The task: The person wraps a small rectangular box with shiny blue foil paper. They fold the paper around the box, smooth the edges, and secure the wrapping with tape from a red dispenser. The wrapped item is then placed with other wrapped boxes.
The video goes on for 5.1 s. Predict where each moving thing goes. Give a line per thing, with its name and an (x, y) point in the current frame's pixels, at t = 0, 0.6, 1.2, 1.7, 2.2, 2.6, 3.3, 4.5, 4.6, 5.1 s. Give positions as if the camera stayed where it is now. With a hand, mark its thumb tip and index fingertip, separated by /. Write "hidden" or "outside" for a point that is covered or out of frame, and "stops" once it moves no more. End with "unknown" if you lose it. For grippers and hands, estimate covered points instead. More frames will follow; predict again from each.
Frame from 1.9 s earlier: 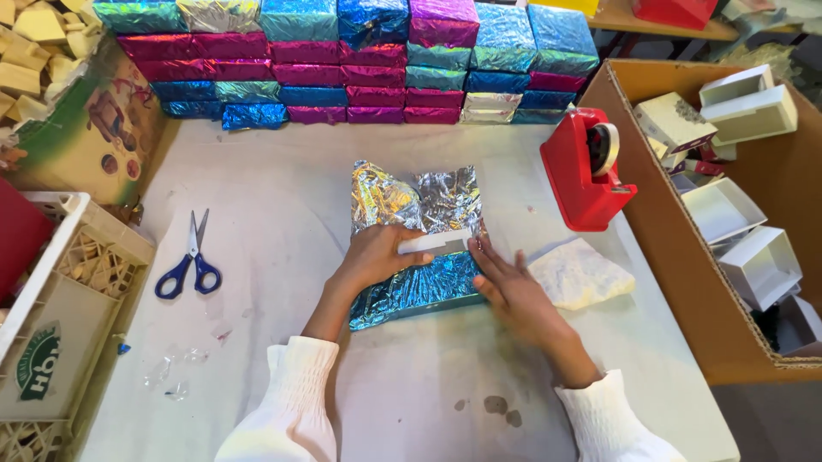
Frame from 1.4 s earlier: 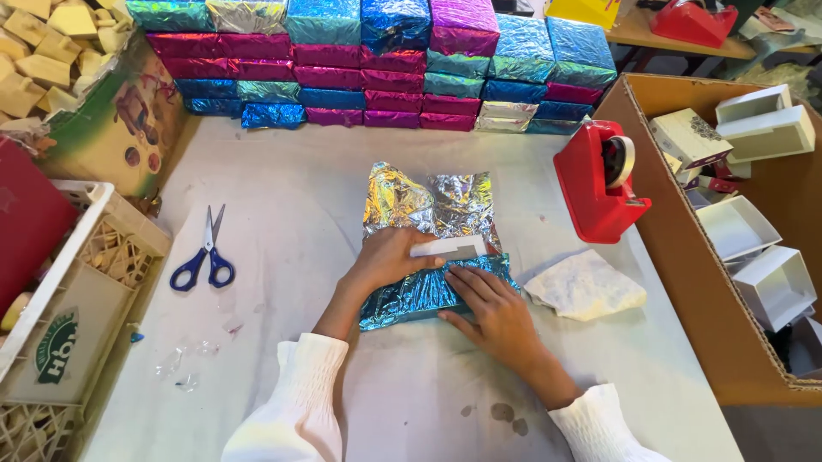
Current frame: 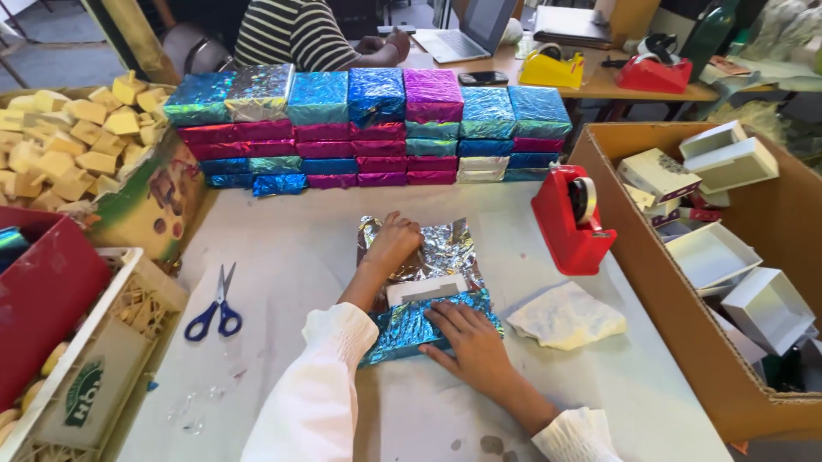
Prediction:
left hand: (411, 239)/(415, 242) (413, 228)/(415, 230) (425, 240)/(422, 234) (434, 317)/(431, 315) (433, 337)/(435, 297) (432, 343)/(436, 303) (365, 268)/(344, 272) (361, 302)/(371, 286) (357, 298)/(365, 290) (355, 303)/(355, 297)
right hand: (424, 348)/(431, 308) (424, 346)/(431, 309) (424, 347)/(431, 310) (424, 348)/(437, 314) (438, 347)/(443, 314) (441, 345)/(442, 308) stops

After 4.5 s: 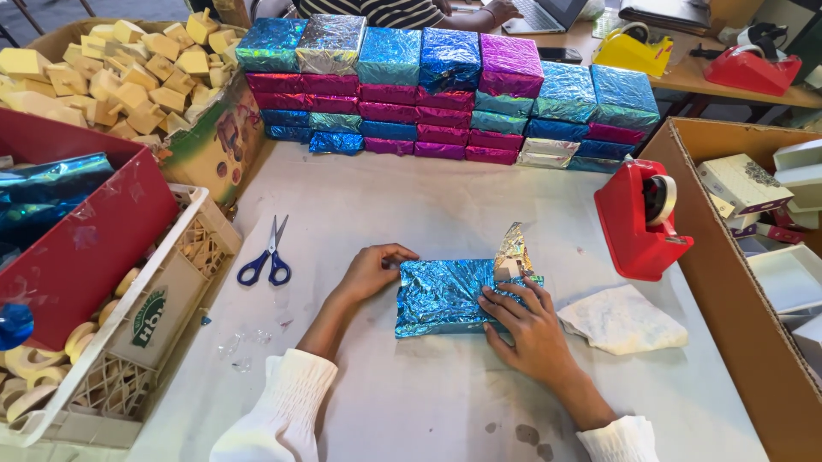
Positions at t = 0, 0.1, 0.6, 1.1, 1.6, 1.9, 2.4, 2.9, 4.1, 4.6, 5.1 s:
left hand: (404, 272)/(416, 257) (401, 268)/(409, 260) (398, 271)/(399, 266) (472, 305)/(474, 287) (481, 336)/(483, 297) (471, 322)/(479, 306) (474, 320)/(478, 306) (473, 321)/(476, 307) (470, 323)/(484, 297) (482, 330)/(482, 294) (471, 325)/(483, 301)
right hand: (488, 325)/(481, 299) (488, 325)/(481, 299) (489, 325)/(482, 299) (489, 325)/(484, 299) (488, 324)/(493, 309) (525, 284)/(530, 262) (510, 272)/(506, 264) (502, 308)/(496, 289) (490, 325)/(490, 275) (487, 327)/(488, 279) (489, 327)/(497, 274)

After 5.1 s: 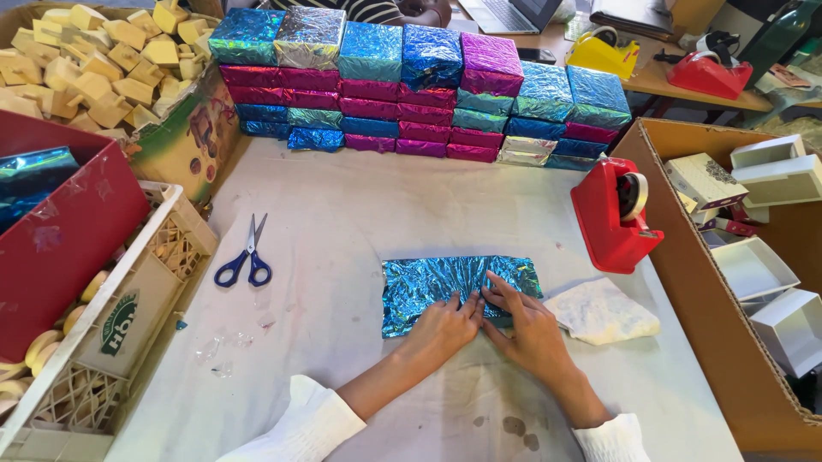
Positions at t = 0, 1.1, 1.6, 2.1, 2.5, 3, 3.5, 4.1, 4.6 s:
right hand: (484, 323)/(493, 270) (483, 322)/(496, 287) (485, 323)/(498, 296) (548, 277)/(552, 265) (542, 292)/(543, 274) (535, 299)/(535, 286) (541, 287)/(531, 283) (520, 301)/(520, 284) (521, 302)/(532, 275)

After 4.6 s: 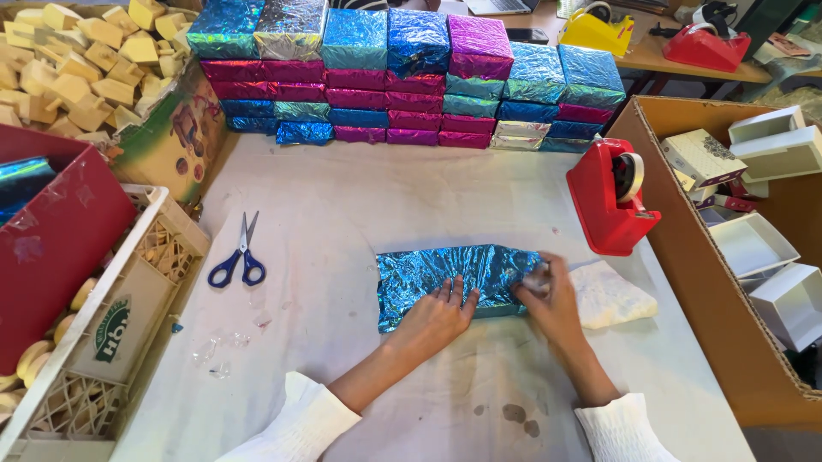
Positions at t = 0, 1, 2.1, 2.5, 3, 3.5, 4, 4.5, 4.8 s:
piece of clear tape: hidden hidden hidden hidden hidden (649, 194) (645, 211) (645, 225) (643, 228)
right hand: (516, 287)/(527, 260) (488, 310)/(488, 290) (598, 232)/(593, 225) (655, 205)/(664, 215) (649, 197)/(652, 204) (658, 193)/(657, 192) (655, 216)/(676, 211) (648, 227)/(667, 229) (646, 229)/(665, 234)

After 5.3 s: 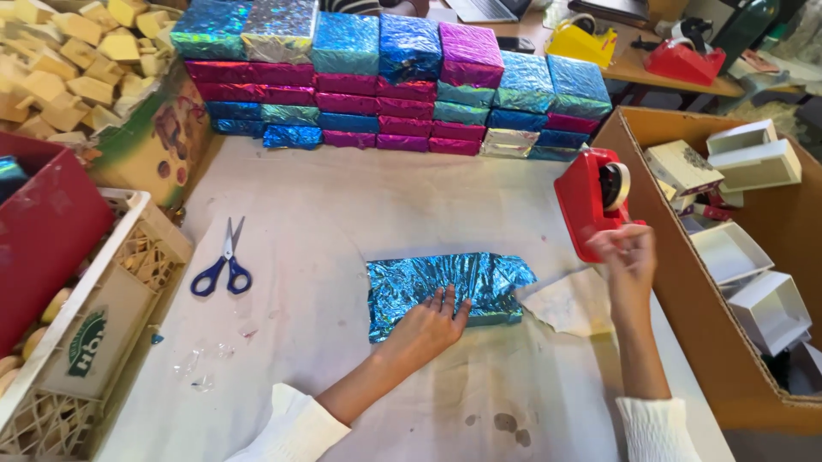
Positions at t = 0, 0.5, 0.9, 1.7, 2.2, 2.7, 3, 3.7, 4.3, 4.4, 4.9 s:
piece of clear tape: (596, 244) (472, 273) (471, 270) (469, 279) hidden hidden hidden hidden hidden hidden hidden
piece of clear tape: hidden hidden hidden hidden hidden hidden hidden (632, 208) (625, 233) (608, 253) (522, 289)
right hand: (601, 241)/(617, 237) (471, 294)/(475, 275) (469, 291)/(474, 269) (483, 295)/(464, 287) (513, 289)/(493, 277) (632, 205)/(642, 217) (628, 209)/(630, 217) (640, 214)/(649, 202) (628, 234)/(648, 235) (603, 252)/(624, 248) (533, 283)/(544, 281)

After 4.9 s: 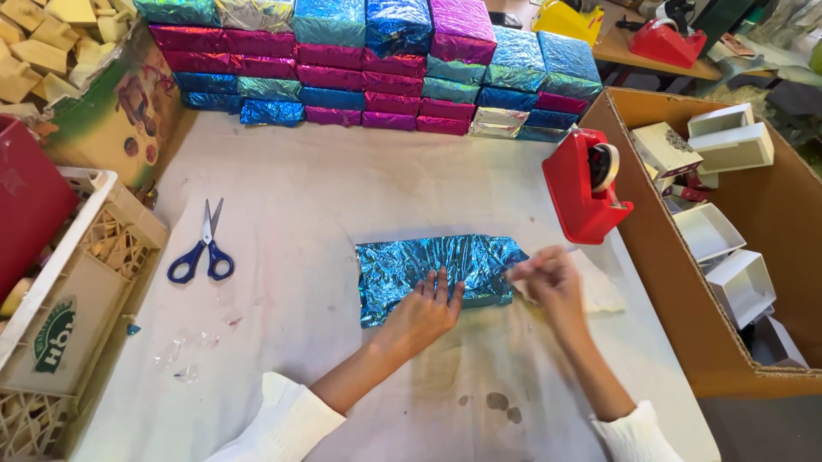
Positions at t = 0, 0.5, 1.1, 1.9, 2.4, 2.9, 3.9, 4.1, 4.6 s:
piece of clear tape: (515, 272) (474, 276) (468, 278) (463, 279) (464, 284) (458, 286) hidden hidden hidden
left hand: (443, 305)/(456, 281) (454, 317)/(455, 295) (454, 325)/(456, 294) (456, 321)/(452, 305) (462, 318)/(453, 319) stops
right hand: (527, 267)/(538, 265) (468, 278)/(482, 275) (464, 280)/(479, 274) (459, 286)/(473, 278) (459, 290)/(488, 282) (482, 310)/(462, 280) (498, 307)/(489, 282) (489, 313)/(472, 287) (481, 317)/(468, 294)

